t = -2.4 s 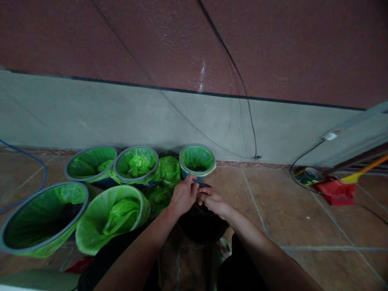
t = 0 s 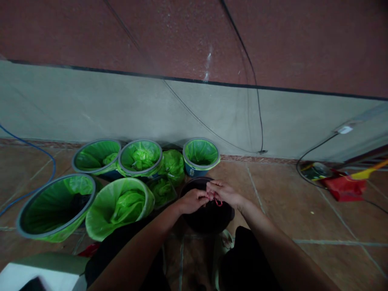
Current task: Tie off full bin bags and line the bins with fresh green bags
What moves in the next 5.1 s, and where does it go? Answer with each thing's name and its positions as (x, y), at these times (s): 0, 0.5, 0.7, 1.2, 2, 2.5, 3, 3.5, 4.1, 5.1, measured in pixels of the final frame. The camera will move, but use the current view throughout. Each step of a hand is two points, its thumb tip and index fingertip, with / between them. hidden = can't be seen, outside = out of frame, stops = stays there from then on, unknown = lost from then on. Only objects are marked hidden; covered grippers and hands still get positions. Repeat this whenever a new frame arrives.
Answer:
left hand: (210, 200)/(212, 205) (201, 190)/(203, 196) (204, 193)/(204, 195) (205, 195)/(208, 201) (207, 199)/(207, 200) (205, 196)/(208, 198) (196, 181)/(193, 183) (177, 176)/(177, 176) (196, 171)/(198, 166) (208, 186)/(206, 190)
right hand: (205, 183)/(208, 194) (208, 192)/(207, 199) (204, 206)/(206, 212) (204, 197)/(201, 195) (207, 202)/(201, 198) (208, 192)/(205, 193) (214, 188)/(215, 191) (221, 195)/(222, 196) (204, 181)/(204, 182) (210, 179)/(206, 183)

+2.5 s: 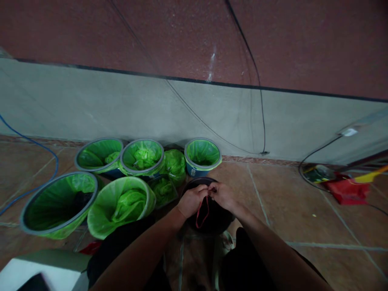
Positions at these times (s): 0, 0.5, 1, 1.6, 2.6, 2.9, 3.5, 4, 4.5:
left hand: (206, 197)/(209, 199) (198, 181)/(195, 183) (178, 176)/(179, 175) (198, 171)/(200, 166) (210, 186)/(208, 190) (204, 187)/(204, 189) (207, 194)/(210, 200) (206, 189)/(206, 195) (206, 196)/(207, 195)
right hand: (209, 192)/(207, 194) (215, 188)/(217, 191) (222, 195)/(223, 197) (205, 181)/(206, 183) (211, 180)/(207, 184) (202, 196)/(202, 195) (207, 191)/(210, 198) (208, 194)/(207, 198) (209, 197)/(209, 201)

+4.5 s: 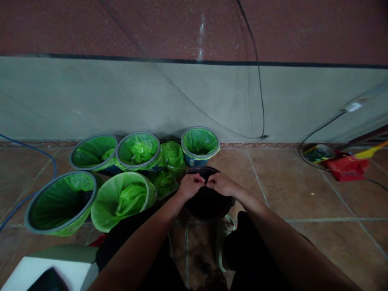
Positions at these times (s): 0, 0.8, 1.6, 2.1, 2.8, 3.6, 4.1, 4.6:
black bin bag with red drawstring: (208, 200) (207, 202) (208, 200) (207, 200) (206, 199) (206, 196) (192, 181) (169, 141)
left hand: (204, 185)/(206, 184) (200, 185)/(209, 182) (201, 177)/(204, 180) (201, 178)/(204, 180) (199, 184)/(200, 187) (203, 189)/(202, 175) (176, 154)/(182, 150) (165, 138)/(163, 129)
right hand: (207, 186)/(208, 190) (206, 183)/(200, 184) (202, 180)/(203, 181) (205, 179)/(202, 182) (213, 181)/(212, 183) (207, 181)/(202, 183) (180, 145)/(180, 134) (174, 154)/(179, 143)

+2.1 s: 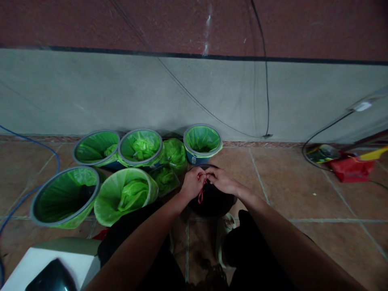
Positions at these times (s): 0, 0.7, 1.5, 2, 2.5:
black bin bag with red drawstring: (210, 197) (208, 196) (208, 193) (195, 178) (172, 138)
left hand: (204, 176)/(206, 178) (201, 181)/(202, 184) (206, 186)/(205, 172) (179, 151)/(186, 147) (168, 135)/(166, 126)
right hand: (207, 177)/(204, 179) (215, 179)/(215, 181) (209, 179)/(204, 180) (185, 141)/(185, 130) (177, 151)/(181, 140)

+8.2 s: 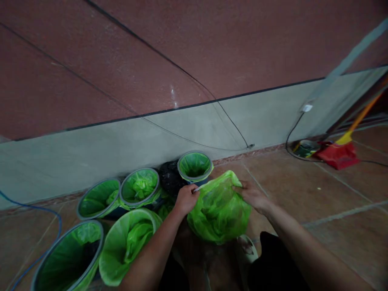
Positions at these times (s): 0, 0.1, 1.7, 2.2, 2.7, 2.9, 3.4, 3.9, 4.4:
green bin bag: (219, 209) (219, 210) (221, 209) (221, 224) (215, 221) (211, 221) (211, 229) (212, 216) (210, 219)
left hand: (197, 191)/(200, 194) (189, 192)/(192, 193) (184, 193)/(187, 191) (197, 195)/(200, 192) (185, 196)/(190, 194) (181, 195)/(185, 193) (196, 196)/(200, 194) (185, 196)/(186, 200) (191, 197)/(192, 199)
right hand: (231, 189)/(228, 192) (237, 192)/(234, 194) (232, 190)/(233, 194) (208, 202)/(205, 189) (220, 186)/(219, 190) (233, 188)/(233, 190) (212, 198)/(210, 197) unknown

